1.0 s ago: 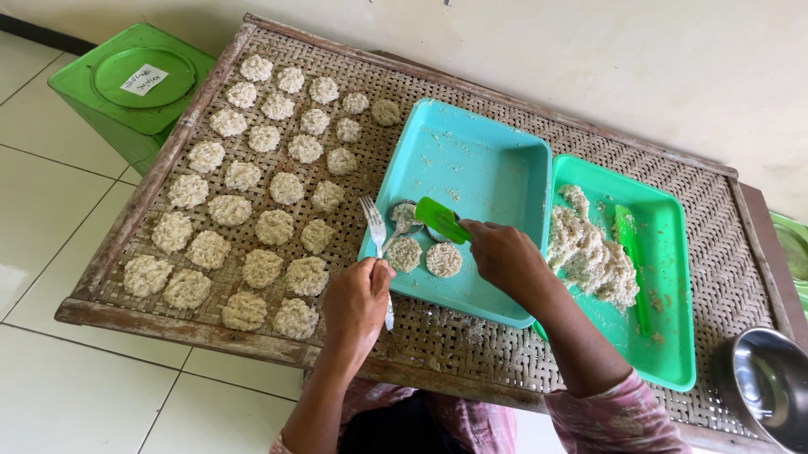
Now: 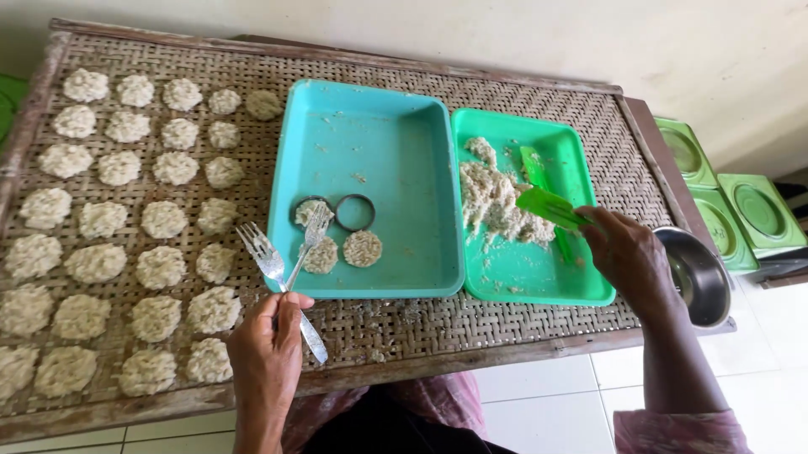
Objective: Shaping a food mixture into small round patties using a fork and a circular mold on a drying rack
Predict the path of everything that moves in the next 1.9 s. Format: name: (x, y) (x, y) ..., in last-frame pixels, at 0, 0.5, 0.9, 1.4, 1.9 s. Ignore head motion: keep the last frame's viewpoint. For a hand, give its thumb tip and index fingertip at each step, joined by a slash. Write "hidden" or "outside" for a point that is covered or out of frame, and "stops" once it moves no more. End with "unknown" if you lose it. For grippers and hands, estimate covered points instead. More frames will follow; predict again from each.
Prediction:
green plastic spatula: (550, 208) (541, 223) (526, 230) (517, 250) (441, 206)
right hand: (584, 232)/(581, 212) (572, 243)/(563, 221) (550, 248)/(543, 230) (542, 266)/(531, 246) (484, 221)/(460, 198)

